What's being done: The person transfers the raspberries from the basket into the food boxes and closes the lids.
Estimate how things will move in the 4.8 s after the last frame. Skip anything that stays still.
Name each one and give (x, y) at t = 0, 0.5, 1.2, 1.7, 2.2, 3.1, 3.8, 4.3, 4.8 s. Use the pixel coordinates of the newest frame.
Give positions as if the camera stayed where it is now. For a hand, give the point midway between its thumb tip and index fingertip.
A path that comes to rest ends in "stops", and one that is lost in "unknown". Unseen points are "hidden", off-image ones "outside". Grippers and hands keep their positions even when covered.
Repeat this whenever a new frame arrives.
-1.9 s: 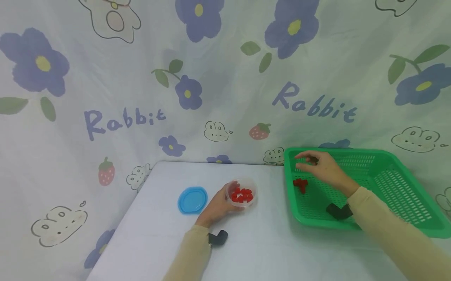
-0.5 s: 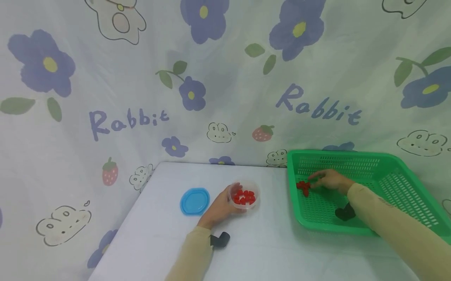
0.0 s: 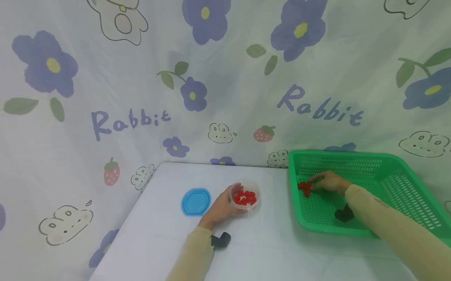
red raspberry: (309, 186) (308, 181) (309, 172) (300, 172) (286, 174) (258, 187) (245, 190) (242, 190) hidden
right hand: (304, 187) (303, 184) (301, 175) (292, 173) (280, 178) (252, 190) (238, 191) stops

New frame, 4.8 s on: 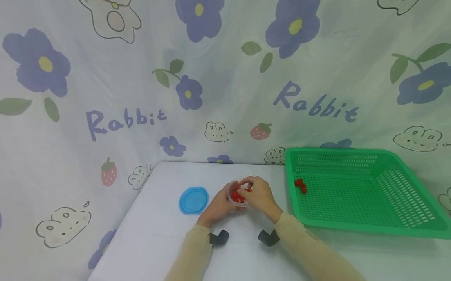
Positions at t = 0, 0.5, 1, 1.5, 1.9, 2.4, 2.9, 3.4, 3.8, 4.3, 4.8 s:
red raspberry: (300, 180) (300, 180) (300, 180) (300, 180) (300, 180) (300, 180) (300, 180) (300, 180) (301, 180) (301, 175) (301, 168)
right hand: (233, 188) (237, 183) (253, 175) (272, 170) (285, 164) (294, 162) (295, 169) (294, 178) (294, 182) (294, 175) (293, 169)

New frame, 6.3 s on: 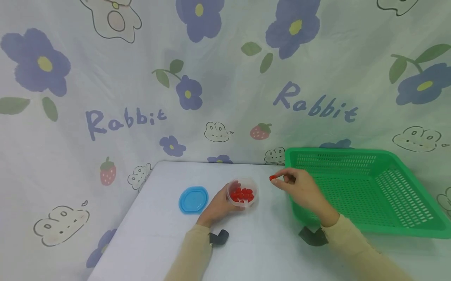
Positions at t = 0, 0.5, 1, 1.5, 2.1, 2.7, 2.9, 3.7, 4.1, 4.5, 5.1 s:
red raspberry: (272, 178) (257, 184) (247, 189) (245, 193) (244, 194) hidden hidden hidden hidden hidden hidden
right hand: (267, 182) (251, 188) (240, 192) (237, 195) (237, 195) (236, 192) (239, 188) (269, 168) (280, 161) (289, 156) (292, 163)

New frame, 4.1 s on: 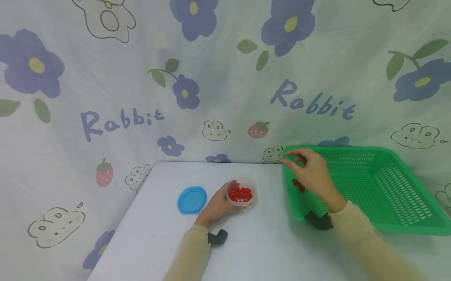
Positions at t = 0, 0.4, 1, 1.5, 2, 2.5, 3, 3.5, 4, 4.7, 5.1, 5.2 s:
red raspberry: (295, 182) (295, 182) (295, 182) (295, 182) (295, 182) (294, 181) (296, 172) (297, 168) (291, 168) (271, 172) (256, 177) (253, 179)
right hand: (278, 160) (286, 155) (291, 162) (289, 173) (290, 185) (289, 185) (290, 173) (291, 168) (285, 168) (265, 174) (251, 180) (248, 182)

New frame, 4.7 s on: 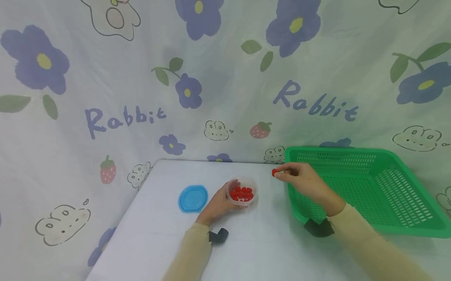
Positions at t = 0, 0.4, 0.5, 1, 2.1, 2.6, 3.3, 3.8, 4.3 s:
red raspberry: (274, 173) (259, 177) (256, 179) (246, 187) (242, 192) hidden hidden hidden hidden
right hand: (268, 174) (253, 180) (250, 182) (240, 190) (235, 193) (235, 190) (243, 178) (268, 166) (286, 157)

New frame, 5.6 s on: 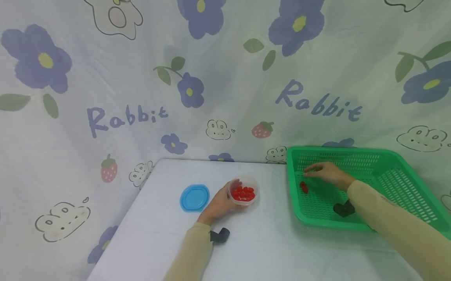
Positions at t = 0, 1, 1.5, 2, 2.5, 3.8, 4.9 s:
red raspberry: (303, 185) (303, 184) (303, 176) (302, 166) (295, 164) (255, 179) (242, 190)
right hand: (298, 174) (296, 186) (295, 176) (294, 167) (288, 164) (249, 182) (235, 191)

